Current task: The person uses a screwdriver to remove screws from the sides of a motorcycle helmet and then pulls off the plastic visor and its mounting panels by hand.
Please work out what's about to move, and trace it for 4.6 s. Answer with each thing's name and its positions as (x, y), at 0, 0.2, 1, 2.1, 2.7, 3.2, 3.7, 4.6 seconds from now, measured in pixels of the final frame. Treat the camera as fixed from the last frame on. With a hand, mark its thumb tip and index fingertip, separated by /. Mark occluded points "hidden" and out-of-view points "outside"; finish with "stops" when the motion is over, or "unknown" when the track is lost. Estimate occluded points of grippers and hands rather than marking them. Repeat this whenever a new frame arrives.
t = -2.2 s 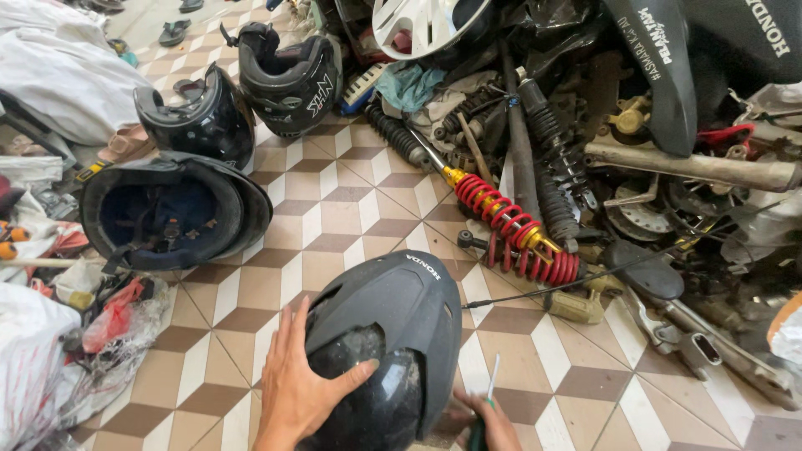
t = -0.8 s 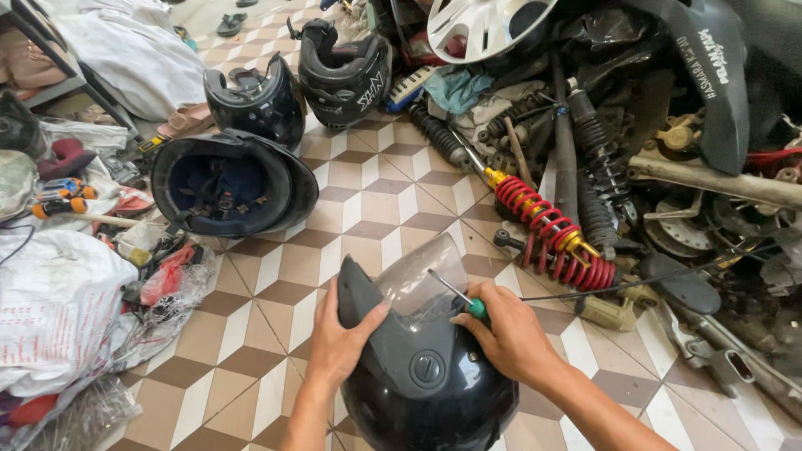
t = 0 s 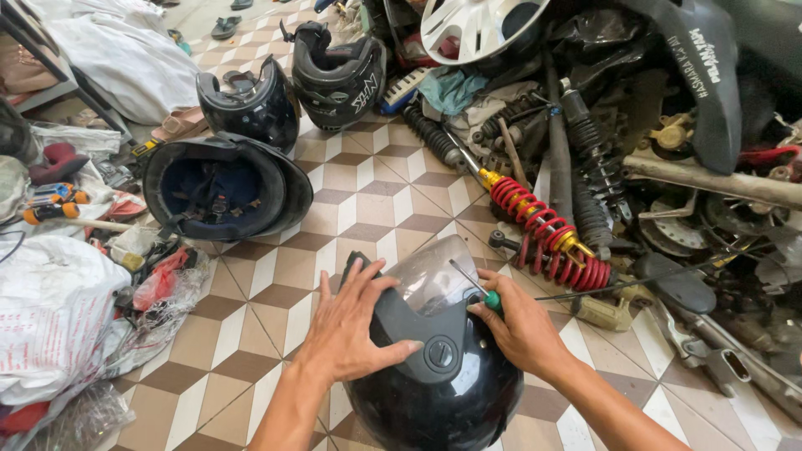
black Honda helmet with clear visor: (429, 351) (427, 352) (402, 382) (405, 386) (403, 380) (397, 377) stops
green-handled screwdriver: (487, 296) (511, 289) (549, 419) (548, 415) (540, 430) (516, 424) stops
left hand: (417, 351)/(394, 278) (417, 380)/(380, 309) (445, 450)/(388, 395) outside/(400, 375) outside/(398, 368) (447, 448)/(386, 363) stops
right hand: (474, 307)/(484, 277) (492, 303)/(509, 283) (563, 436)/(544, 410) (556, 440)/(551, 403) (549, 450)/(522, 397) (525, 439)/(500, 387) (512, 439)/(495, 379) (513, 441)/(496, 381)

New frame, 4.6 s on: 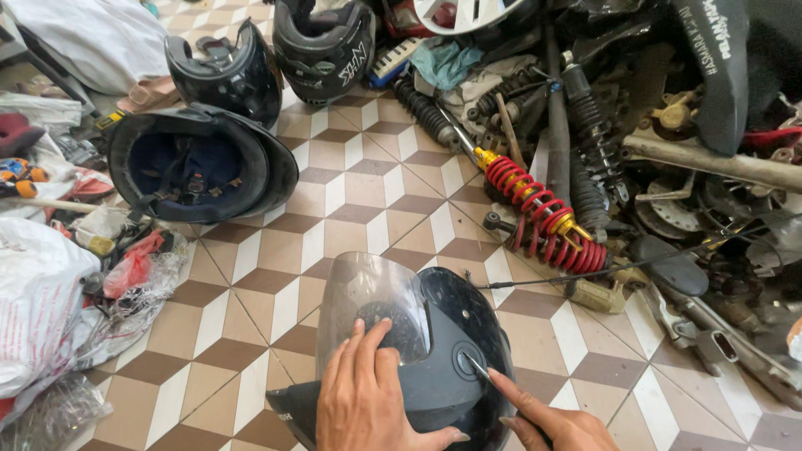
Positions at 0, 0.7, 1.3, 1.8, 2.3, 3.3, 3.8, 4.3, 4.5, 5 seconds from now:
black Honda helmet with clear visor: (405, 361) (404, 355) (407, 354) (418, 347) (407, 359) (415, 372) (419, 373) (432, 374) (437, 378) (430, 373)
green-handled screwdriver: (515, 406) (517, 395) (516, 378) (507, 341) (496, 365) (513, 422) (515, 416) (540, 363) (535, 330) (521, 364)
left hand: (451, 435)/(391, 349) (465, 425)/(389, 364) (389, 379)/(384, 369) (408, 367)/(402, 364) (457, 430)/(389, 361) (483, 441)/(409, 376) (490, 438)/(413, 372) (477, 449)/(414, 381) outside/(416, 385) (492, 441)/(423, 374)
right hand: (513, 428)/(497, 368) (518, 419)/(492, 364) (536, 401)/(492, 365) (526, 330)/(494, 363) (466, 386)/(480, 355) (516, 436)/(506, 386) (523, 435)/(507, 376) (580, 383)/(501, 359) (544, 328)/(510, 337) (489, 372)/(499, 350)

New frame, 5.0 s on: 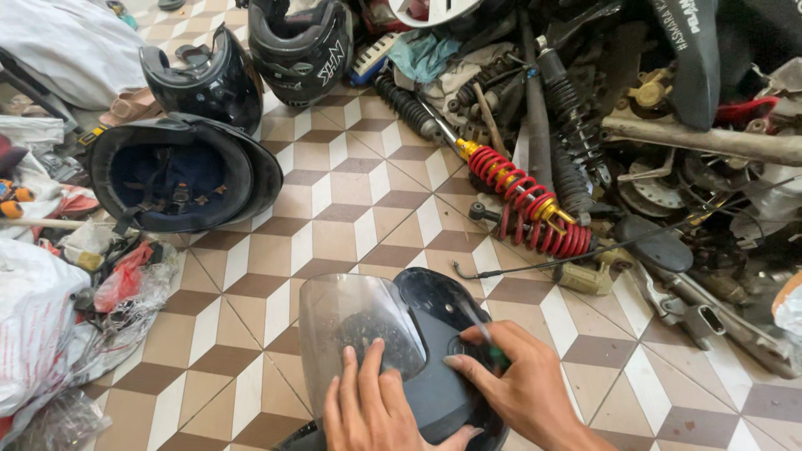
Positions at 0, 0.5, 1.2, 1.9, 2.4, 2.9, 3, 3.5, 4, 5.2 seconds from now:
black Honda helmet with clear visor: (401, 363) (401, 359) (401, 374) (398, 378) (392, 378) (392, 379) (390, 381) (409, 378) (403, 373) (390, 376)
green-handled screwdriver: (493, 348) (510, 348) (503, 408) (498, 404) (495, 401) (496, 408) (494, 414) (502, 293) (509, 359) (483, 360)
left hand: (466, 426)/(392, 365) (458, 414)/(381, 346) (476, 438)/(397, 373) (483, 441)/(398, 381) (481, 439)/(400, 383) (484, 434)/(402, 386) (484, 431)/(402, 383) outside/(403, 384) (463, 442)/(397, 336) (464, 438)/(399, 339)
right hand: (461, 359)/(472, 335) (497, 351)/(489, 323) (508, 421)/(493, 369) (496, 415)/(486, 362) (492, 407)/(484, 358) (495, 415)/(484, 367) (484, 415)/(473, 361) (519, 317)/(475, 335) (462, 364)/(465, 332) (436, 362)/(446, 320)

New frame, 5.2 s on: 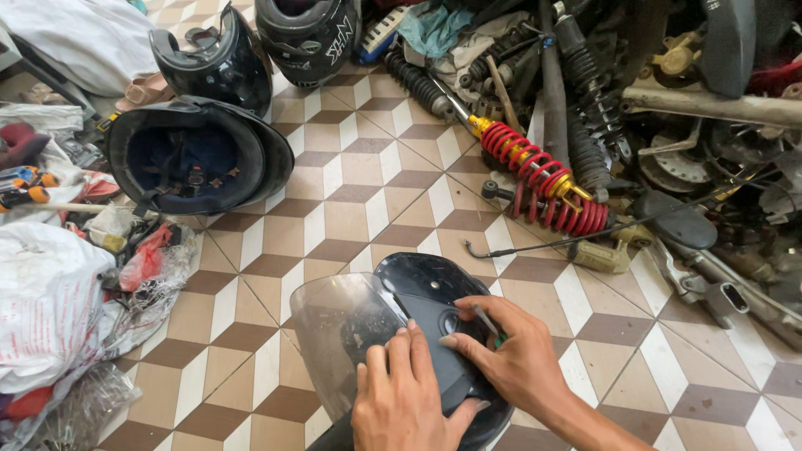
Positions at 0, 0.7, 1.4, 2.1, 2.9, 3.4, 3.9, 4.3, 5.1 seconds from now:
black Honda helmet with clear visor: (403, 353) (407, 356) (404, 363) (390, 308) (380, 318) (379, 336) (381, 347) (394, 362) (390, 368)
green-handled screwdriver: (496, 338) (497, 330) (486, 354) (494, 324) (477, 302) (465, 315) (480, 319) (503, 386) (485, 391)
left hand: (478, 414)/(412, 317) (477, 416)/(407, 312) (427, 291)/(371, 285) (369, 302)/(373, 303) (387, 346)/(365, 318) (395, 381)/(365, 344) (403, 384)/(370, 354) (431, 411)/(377, 381) (434, 419)/(397, 375)
right hand: (449, 340)/(459, 299) (450, 346)/(449, 296) (450, 362)/(436, 327) (460, 319)/(470, 273) (432, 304)/(438, 266) (431, 322)/(425, 284) (456, 323)/(457, 283) (469, 359)/(474, 373) (453, 370)/(463, 372)

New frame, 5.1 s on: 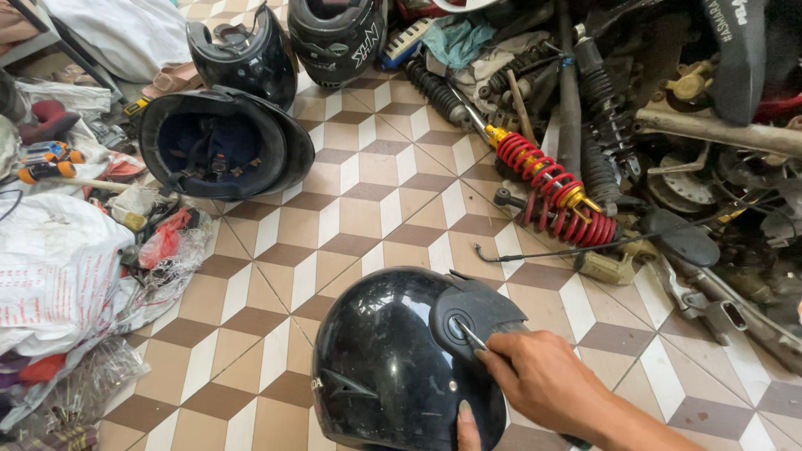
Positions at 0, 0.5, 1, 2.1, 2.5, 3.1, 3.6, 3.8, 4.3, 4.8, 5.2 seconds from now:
green-handled screwdriver: (514, 378) (519, 294) (471, 251) (507, 388) (513, 341) (454, 260) (505, 347) (509, 374) (513, 382) (515, 319) (452, 265)
left hand: (453, 409)/(417, 365) (450, 412)/(405, 373) (424, 409)/(385, 371) (448, 424)/(426, 377) (458, 414)/(429, 384) (433, 404)/(397, 379) (449, 414)/(418, 382) (455, 420)/(426, 386) (458, 416)/(423, 386) (455, 416)/(415, 386) (435, 413)/(392, 378)
right hand: (483, 356)/(491, 360) (517, 314)/(504, 309) (474, 282)/(465, 275) (477, 364)/(487, 370) (496, 344)/(498, 340) (468, 287)/(466, 284) (476, 338)/(484, 339) (483, 363)/(494, 364) (479, 360)/(490, 364) (499, 328)/(498, 323) (469, 292)/(466, 286)

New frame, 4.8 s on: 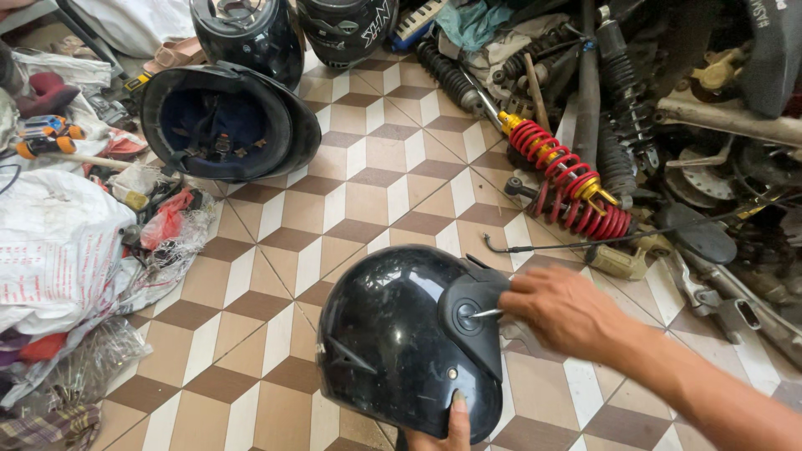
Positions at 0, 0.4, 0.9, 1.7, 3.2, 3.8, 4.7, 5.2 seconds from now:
green-handled screwdriver: (526, 307) (464, 251) (519, 338) (523, 345) (522, 351) (516, 273) (528, 348) (522, 318)
left hand: (460, 402)/(420, 371) (440, 398)/(397, 362) (453, 405)/(408, 380) (464, 404)/(428, 372) (482, 400)/(451, 366) (454, 405)/(412, 363) (462, 404)/(417, 365) (473, 400)/(438, 368)
right hand: (510, 316)/(509, 311) (481, 279)/(479, 273) (497, 334)/(503, 329) (495, 340)/(501, 339) (500, 337)/(503, 342) (515, 293)/(501, 294) (500, 337)/(511, 343) (517, 323)/(501, 319)

